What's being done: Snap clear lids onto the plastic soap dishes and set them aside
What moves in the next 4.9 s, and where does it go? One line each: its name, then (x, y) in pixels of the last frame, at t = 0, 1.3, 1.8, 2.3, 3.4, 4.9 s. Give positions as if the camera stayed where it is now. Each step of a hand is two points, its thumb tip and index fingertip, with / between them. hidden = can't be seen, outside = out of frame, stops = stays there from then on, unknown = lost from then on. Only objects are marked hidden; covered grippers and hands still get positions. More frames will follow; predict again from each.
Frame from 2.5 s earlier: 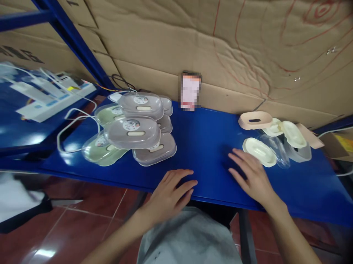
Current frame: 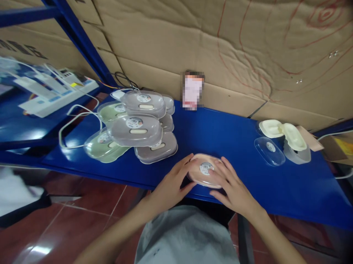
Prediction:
peach slotted soap dish: (206, 172) (185, 127) stops
small grey slotted soap dish: (298, 155) (298, 155) (263, 157) (211, 174) (219, 182) (234, 169)
small cream soap dish base: (295, 136) (302, 135) (291, 145) (291, 145) (271, 154) hidden
small clear lid with sticker: (206, 169) (185, 125) stops
small clear lid with sticker: (270, 151) (270, 151) (202, 166) (198, 163) (199, 152) (198, 152)
left hand: (192, 181)/(198, 160) (194, 180)/(203, 168) (197, 180)/(202, 170) (196, 182)/(200, 173) (203, 195)/(201, 184) (196, 167)/(205, 157)
right hand: (212, 190)/(208, 171) (269, 143)/(276, 131) (264, 174)/(264, 168) (219, 187)/(224, 165) (264, 170)/(266, 159) (240, 187)/(241, 175)

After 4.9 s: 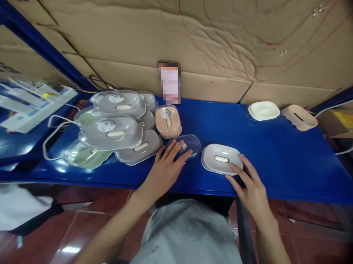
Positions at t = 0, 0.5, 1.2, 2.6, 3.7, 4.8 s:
peach slotted soap dish: (299, 117) (299, 117) (299, 117) (299, 117) (231, 122) (207, 139)
small grey slotted soap dish: (222, 159) (218, 163) (218, 159) (195, 104) stops
small cream soap dish base: (264, 111) (264, 111) (264, 111) (264, 111) (208, 148) hidden
small clear lid with sticker: (185, 147) (217, 159) (218, 157) (194, 101) stops
left hand: (182, 161)/(190, 151) (208, 175)/(220, 168) (208, 172)/(217, 162) (204, 169)/(210, 159) (192, 150)/(198, 147) (198, 151)/(201, 144)
right hand: (229, 176)/(229, 164) (225, 178)/(239, 157) (226, 176)/(234, 159) (238, 121)/(238, 115) (239, 138)/(232, 128) (213, 155)/(206, 149)

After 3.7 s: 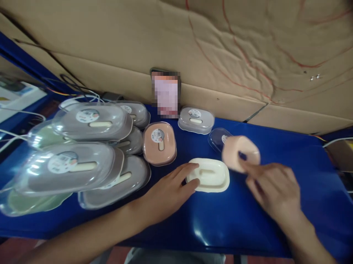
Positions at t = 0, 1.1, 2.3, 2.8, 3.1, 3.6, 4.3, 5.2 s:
peach slotted soap dish: (241, 154) (209, 173) (208, 179) (224, 160) (231, 151) (230, 156) (240, 148) hidden
small cream soap dish base: (208, 175) hidden hidden hidden hidden hidden (229, 161) (229, 161)
small clear lid with sticker: (196, 118) (196, 118) (196, 118) (196, 118) (196, 118) (196, 118) (196, 118) (206, 127)
small clear lid with sticker: (221, 139) (221, 139) (202, 168) (221, 152) (231, 144) (237, 131) (245, 129) (245, 129)
left hand: (190, 187)/(197, 183) (197, 188)/(201, 178) (191, 191)/(197, 163) (191, 190)/(201, 175) (190, 190)/(201, 177) (190, 191)/(201, 182) (191, 191)/(200, 187) (194, 198)/(198, 192)
right hand: (249, 178)/(242, 165) (216, 200)/(207, 188) (221, 198)/(213, 183) (233, 175)/(231, 156) (240, 164)/(240, 147) (248, 157)/(249, 139) (240, 161)/(239, 150) (212, 133)/(207, 117)

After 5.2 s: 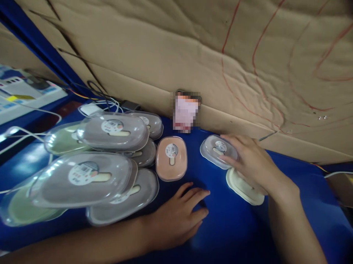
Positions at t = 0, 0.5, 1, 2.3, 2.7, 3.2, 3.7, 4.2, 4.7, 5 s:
peach slotted soap dish: (172, 159) (172, 159) (172, 159) (191, 187) (199, 188) (195, 178) (255, 155) (262, 152) stops
small grey slotted soap dish: (218, 152) (218, 152) (221, 150) (234, 157) stops
small cream soap dish base: hidden hidden hidden hidden hidden (205, 212) (196, 197) (243, 179) (225, 191) (204, 208)
small clear lid with sticker: (172, 156) (172, 156) (172, 156) (192, 184) (237, 153) (241, 144) hidden hidden hidden hidden
small clear lid with sticker: (220, 148) (223, 142) (226, 142) (226, 142) (226, 142) (226, 142) (226, 142) hidden hidden hidden
left hand: (202, 222)/(206, 215) (202, 221)/(206, 215) (200, 221)/(207, 215) (199, 241)/(206, 244) (197, 207)/(206, 195) (196, 198)/(206, 194) (198, 217)/(204, 211) (237, 194)/(238, 192) (181, 209)/(202, 199) (70, 227)/(63, 191)
right hand: (224, 154)/(220, 137) (229, 151)/(221, 148) (225, 155)/(219, 148) (205, 205)/(189, 174) (241, 169)/(235, 145) (210, 205)/(206, 195) (269, 170)/(271, 168) (266, 167)/(259, 155) (234, 176)/(230, 166) (184, 247)/(185, 216)

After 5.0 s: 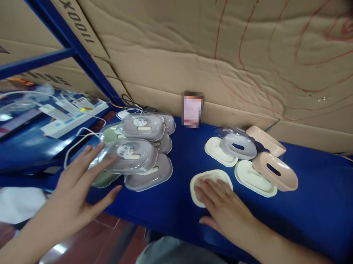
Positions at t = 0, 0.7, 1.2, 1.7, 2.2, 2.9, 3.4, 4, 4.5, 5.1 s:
large clear lid with sticker: (127, 155) (210, 170) (244, 155) (245, 151) stops
large grey slotted soap dish: (130, 158) (210, 177) (213, 170) (212, 147) (207, 139) (211, 137) stops
large cream soap dish base: hidden hidden hidden (211, 176) (223, 183) (234, 172) (237, 166) stops
large clear lid with sticker: (148, 173) (148, 173) (148, 173) (148, 173) (148, 173) (156, 177) (228, 202) (213, 134) (204, 137) (207, 129)
large grey slotted soap dish: (149, 174) (149, 174) (149, 174) (149, 174) (149, 174) (158, 179) (230, 212) (237, 197) (238, 185) (235, 183)
large cream soap dish base: hidden hidden hidden hidden hidden hidden (244, 227) (246, 190) (244, 177) (241, 176)
left hand: (119, 180)/(117, 155) (205, 186)/(211, 181) (215, 186)/(220, 180) (201, 162)/(211, 159) (203, 159)/(207, 150) (157, 190)/(160, 169) (228, 228)/(228, 191) (216, 148)/(219, 134) (206, 148)/(206, 134) (214, 179)/(221, 160)
right hand: (194, 215)/(194, 191) (224, 191)/(218, 177) (249, 173)/(247, 160) (221, 191)/(215, 185) (228, 205)/(219, 196) (232, 191)/(220, 179) (240, 216)/(251, 205) (253, 204)/(244, 201) (254, 190)/(242, 189) (251, 189)/(238, 185)

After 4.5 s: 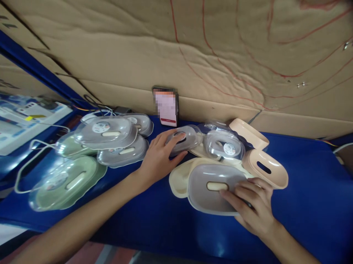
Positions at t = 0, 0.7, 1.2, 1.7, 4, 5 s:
large clear lid with sticker: (183, 137) (186, 128) (186, 128) (186, 128) hidden hidden
large grey slotted soap dish: (218, 188) (216, 187) (218, 195) (192, 156) (166, 172) (166, 172)
large cream soap dish base: (217, 186) (214, 185) (218, 195) hidden (196, 138) (196, 138)
large clear lid with sticker: (105, 131) (105, 131) (105, 131) (105, 131) (209, 129) hidden
large grey slotted soap dish: (109, 134) (109, 134) (109, 134) (109, 134) (241, 197) (221, 185)
left hand: (185, 149)/(184, 134) (189, 188)/(195, 165) (203, 218)/(214, 201) (187, 174)/(193, 165) (205, 150)/(211, 130) (203, 202)/(209, 197)
right hand: (234, 193)/(222, 194) (231, 193)/(218, 190) (212, 215)/(208, 225) unknown

